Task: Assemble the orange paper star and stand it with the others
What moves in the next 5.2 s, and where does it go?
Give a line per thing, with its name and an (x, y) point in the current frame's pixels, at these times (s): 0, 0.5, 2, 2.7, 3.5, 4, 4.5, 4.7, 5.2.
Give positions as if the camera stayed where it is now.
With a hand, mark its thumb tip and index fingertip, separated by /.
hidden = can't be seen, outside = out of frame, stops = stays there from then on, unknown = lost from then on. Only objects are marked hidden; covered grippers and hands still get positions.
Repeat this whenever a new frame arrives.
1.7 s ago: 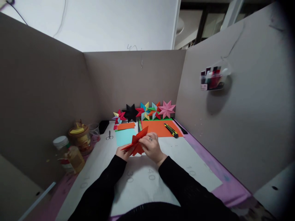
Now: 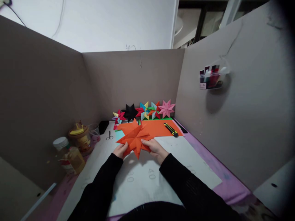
orange paper star: (136, 138) (136, 146) (134, 142) (135, 140) (135, 142) (134, 141) (135, 142) stops
left hand: (127, 141)/(131, 141) (133, 150)/(135, 146) (134, 148)/(135, 144) (133, 146)/(134, 143) (133, 146)/(134, 143) (133, 146)/(134, 143) (134, 147)/(136, 145) (134, 147)/(136, 145) (136, 148)/(138, 145)
right hand: (142, 140)/(139, 137) (143, 146)/(140, 142) (141, 147)/(138, 147) (141, 146)/(138, 145) (141, 144)/(139, 142) (140, 146)/(139, 142) (141, 148)/(140, 142) (140, 150)/(140, 143) (140, 148)/(141, 146)

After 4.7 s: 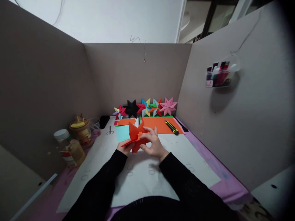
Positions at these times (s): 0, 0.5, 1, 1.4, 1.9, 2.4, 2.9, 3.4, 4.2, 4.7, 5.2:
left hand: (135, 143)/(136, 141) (136, 144)/(139, 141) (135, 144)/(137, 141) (136, 144)/(138, 140) (136, 144)/(138, 140) (136, 144)/(137, 140) (128, 135)/(131, 136) (129, 139)/(128, 134) (134, 140)/(132, 135) (135, 143)/(135, 139) (135, 143)/(136, 139)
right hand: (141, 146)/(140, 139) (140, 143)/(141, 142) (142, 140)/(139, 139) (141, 141)/(139, 140) (141, 139)/(140, 139) (143, 137)/(145, 137) (144, 134)/(140, 133) (145, 137)/(142, 134) (147, 133)/(150, 124) (141, 141)/(140, 138) (141, 142)/(139, 143)

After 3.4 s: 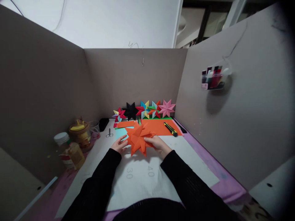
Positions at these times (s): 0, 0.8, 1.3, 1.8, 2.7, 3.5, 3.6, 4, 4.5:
left hand: (129, 141)/(128, 136) (133, 142)/(131, 137) (134, 145)/(134, 141) (135, 145)/(135, 141) stops
right hand: (145, 139)/(142, 136) (146, 134)/(149, 126) (141, 143)/(139, 140) (141, 144)/(139, 145) (143, 140)/(142, 140) (140, 143)/(138, 142) stops

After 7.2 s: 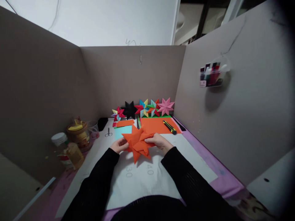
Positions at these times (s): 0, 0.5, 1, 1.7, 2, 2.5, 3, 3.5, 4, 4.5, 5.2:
orange paper star: (138, 142) (137, 144) (134, 137) stops
left hand: (129, 143)/(130, 138) (136, 148)/(136, 146) (132, 142)/(132, 141) (133, 144)/(134, 142) (133, 144)/(135, 141) (133, 144)/(135, 141) (132, 143)/(133, 141) (134, 144)/(135, 142) (134, 144)/(134, 142) stops
right hand: (146, 142)/(143, 138) (144, 142)/(141, 138) (144, 137)/(143, 128) (140, 142)/(136, 137) (140, 142)/(137, 137) (141, 142)/(137, 138) (141, 143)/(137, 141) (142, 140)/(141, 137) (141, 141)/(138, 138) (139, 143)/(137, 139) (139, 143)/(137, 138)

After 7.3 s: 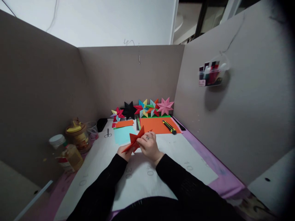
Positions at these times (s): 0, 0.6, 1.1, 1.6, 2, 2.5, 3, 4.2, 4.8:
orange paper star: (135, 140) (135, 140) (129, 135) (130, 136) (136, 135) (132, 136) (133, 140) stops
left hand: (135, 147)/(137, 143) (134, 146)/(135, 142) (127, 139)/(129, 141) unknown
right hand: (139, 143)/(136, 141) (141, 139)/(140, 140) (145, 133)/(150, 126) (137, 141)/(134, 137) (141, 138)/(139, 134) (143, 138)/(146, 129) (141, 143)/(137, 140) (139, 145)/(135, 143) (139, 145)/(135, 144)

